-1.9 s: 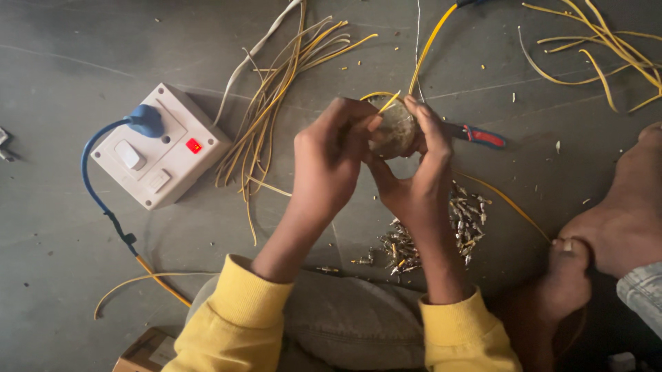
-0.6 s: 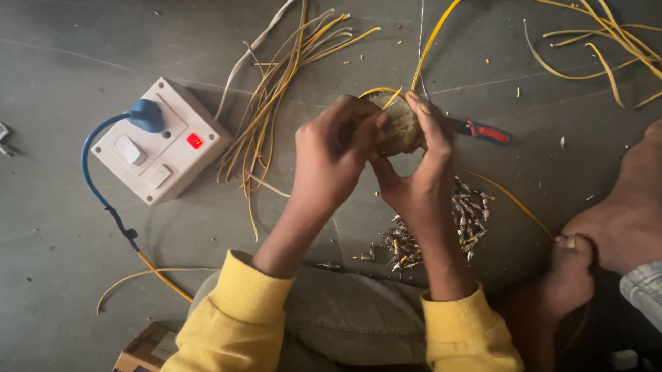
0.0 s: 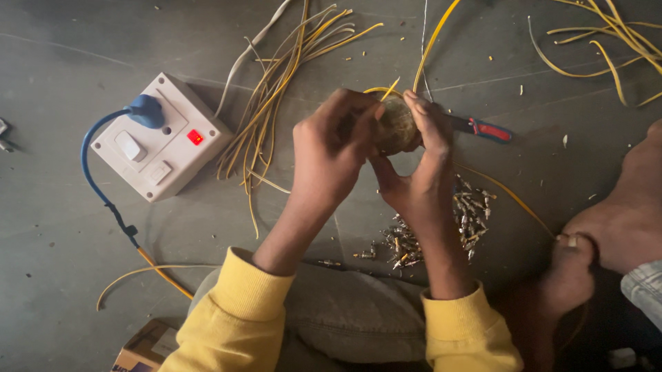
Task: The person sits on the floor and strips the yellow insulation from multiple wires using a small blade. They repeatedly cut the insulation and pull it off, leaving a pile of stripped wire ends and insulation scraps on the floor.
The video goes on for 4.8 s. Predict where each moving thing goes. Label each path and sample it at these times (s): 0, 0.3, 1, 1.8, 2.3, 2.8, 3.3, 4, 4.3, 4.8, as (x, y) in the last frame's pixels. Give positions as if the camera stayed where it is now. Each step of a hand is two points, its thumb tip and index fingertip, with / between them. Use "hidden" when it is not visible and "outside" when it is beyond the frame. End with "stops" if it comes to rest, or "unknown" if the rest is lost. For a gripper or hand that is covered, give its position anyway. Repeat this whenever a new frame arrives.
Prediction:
small round metal tin of flux: (395, 125) (394, 125) (395, 126) (394, 126) (375, 130) (367, 146) stops
yellow and white wire piece: (386, 95) (383, 92) (384, 95) (383, 95) (378, 87) (355, 85) outside hidden hidden hidden
yellow and white wire piece: hidden hidden hidden hidden hidden hidden hidden (292, 18) (282, 13) (317, 14)
left hand: (376, 112)/(375, 110) (375, 108)/(374, 105) (373, 117)/(374, 112) (371, 112)/(374, 108) (367, 98)/(376, 102) (357, 94)/(358, 92) (280, 61)/(270, 75) (265, 61)/(256, 67) (293, 55)/(279, 70) (324, 68)/(310, 79)
right hand: (366, 146)/(419, 106) (366, 148)/(415, 108) (367, 145)/(418, 112) (369, 144)/(414, 113) (365, 163)/(399, 100) (331, 198)/(327, 180) (621, 109)/(643, 99) (431, 130)/(436, 123) outside (498, 43)/(497, 43)

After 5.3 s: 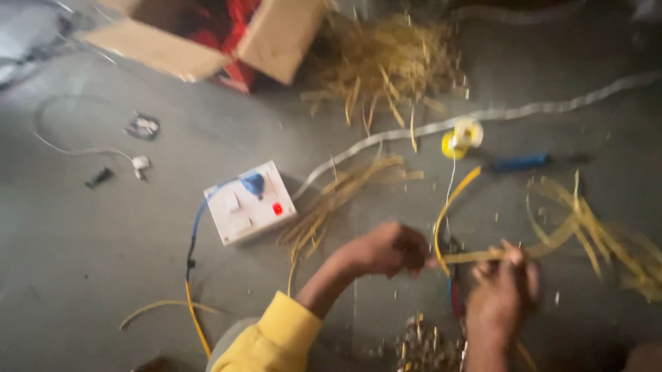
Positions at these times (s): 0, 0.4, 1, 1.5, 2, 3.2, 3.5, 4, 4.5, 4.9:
wire stripper with red and blue handles: (457, 289) (457, 289) (457, 289) (457, 289) (472, 285) (438, 280) (447, 277) (442, 282) (433, 285) (422, 292)
yellow and white wire piece: (507, 254) (520, 251) (378, 160) (397, 168) (387, 168) stops
left hand: (412, 261)/(430, 262) (404, 269)/(420, 268) (404, 194)/(399, 196) (414, 213)/(413, 206) (406, 211)/(403, 208) (415, 210)/(407, 213) (414, 210)/(409, 211) (417, 215)/(411, 215) (419, 221)/(412, 220) (420, 224)/(414, 226)
right hand: (512, 250)/(509, 242) (522, 251)/(530, 243) (459, 250)/(459, 240) (478, 246)/(478, 240) (459, 254)/(477, 239) (420, 239)/(427, 229) (419, 241)/(427, 230) (419, 241)/(427, 236) (419, 243)/(425, 242) (419, 244)/(424, 245)

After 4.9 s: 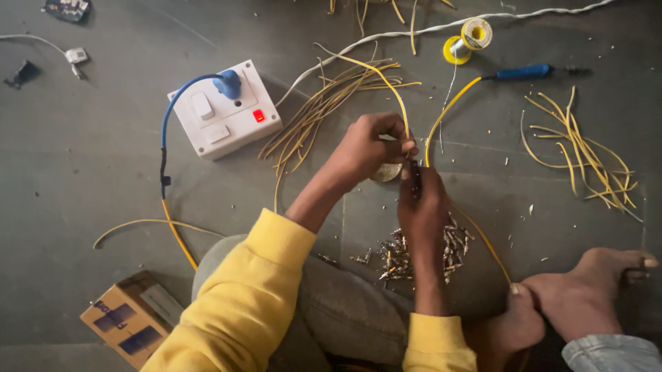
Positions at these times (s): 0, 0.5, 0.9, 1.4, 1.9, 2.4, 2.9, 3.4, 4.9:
wire stripper with red and blue handles: (416, 181) (416, 178) (421, 177) (442, 173) (445, 174) (447, 174) (449, 176) (451, 176) (450, 170)
yellow and white wire piece: (383, 77) (385, 80) (391, 82) (397, 90) (403, 93) (402, 96) (407, 98) stops
left hand: (413, 145)/(406, 147) (414, 147)/(405, 148) (418, 146)/(410, 150) (418, 144)/(416, 148) (416, 141)/(420, 146) (417, 145)/(420, 149) stops
right hand: (408, 171)/(413, 173) (406, 171)/(412, 171) (408, 173)/(418, 167) (410, 171)/(419, 165) (406, 173)/(418, 170) (407, 172)/(417, 174) (405, 174)/(416, 166) (405, 175)/(419, 165) (399, 180)/(410, 171)

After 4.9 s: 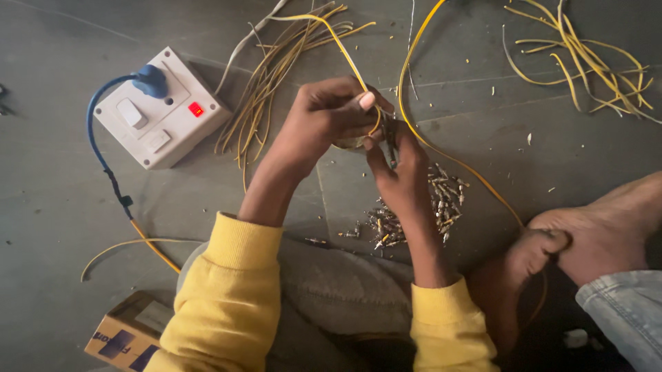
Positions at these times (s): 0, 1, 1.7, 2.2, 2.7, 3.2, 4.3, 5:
wire stripper with red and blue handles: (390, 142) (389, 142) (390, 136) (386, 140) (384, 145) (384, 147) (402, 140) (404, 150)
yellow and white wire piece: (345, 54) (344, 57) (334, 64) (337, 60) (326, 73) (332, 76) (363, 78) (369, 78)
left hand: (371, 100)/(382, 107) (370, 94)/(382, 103) (366, 118)/(374, 103) (371, 119)/(374, 105) (369, 127)/(373, 116) (364, 138)/(368, 125) (400, 130)/(372, 127) (382, 133)/(383, 130)
right hand: (368, 145)/(379, 131) (368, 144)/(373, 134) (373, 141)/(373, 133) (371, 142)/(373, 138) (371, 145)/(375, 134) (367, 158)/(369, 155) (387, 145)/(388, 141) (393, 143)/(399, 132)

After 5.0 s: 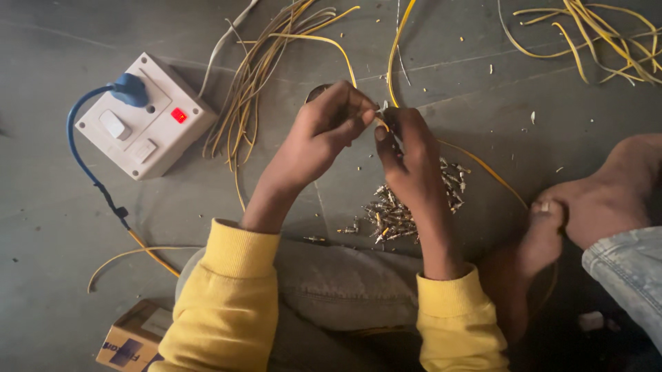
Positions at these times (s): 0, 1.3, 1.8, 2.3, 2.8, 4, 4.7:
small round metal tin of flux: (323, 100) (323, 100) (323, 100) (323, 100) hidden (379, 98) (366, 105)
wire stripper with red and blue handles: (393, 134) (396, 126) (399, 130) (396, 132) (426, 110) (441, 127) (441, 127)
left hand: (366, 119)/(367, 116) (384, 110)/(362, 96) (378, 113)/(379, 105) (380, 118)/(380, 102) (368, 102)/(343, 99) (347, 98)/(334, 100) (349, 106)/(343, 96)
right hand: (381, 128)/(386, 116) (382, 125)/(388, 119) (386, 125)/(390, 117) (380, 128)/(391, 131) (411, 113)/(435, 98) (347, 124)/(406, 86) (338, 129)/(387, 94)

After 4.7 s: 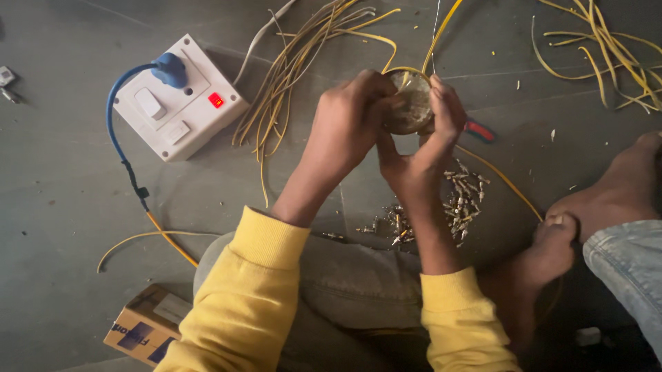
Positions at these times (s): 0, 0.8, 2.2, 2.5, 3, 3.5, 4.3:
small round metal tin of flux: (405, 101) (406, 103) (406, 108) (411, 105) (405, 105) (424, 104) (424, 104)
yellow and white wire piece: (393, 57) (387, 54) (395, 69) (393, 68) (404, 71) (405, 96) hidden
left hand: (391, 100)/(386, 90) (393, 96)/(387, 87) (390, 101)/(389, 91) (393, 105)/(390, 99) (404, 94)/(390, 88) (417, 106)/(406, 102) (378, 46)/(367, 52)
right hand: (375, 122)/(435, 90) (379, 123)/(435, 95) (392, 120)/(421, 103) (397, 120)/(438, 98) (382, 136)/(426, 90) (379, 141)/(393, 111) (568, 144)/(592, 138)

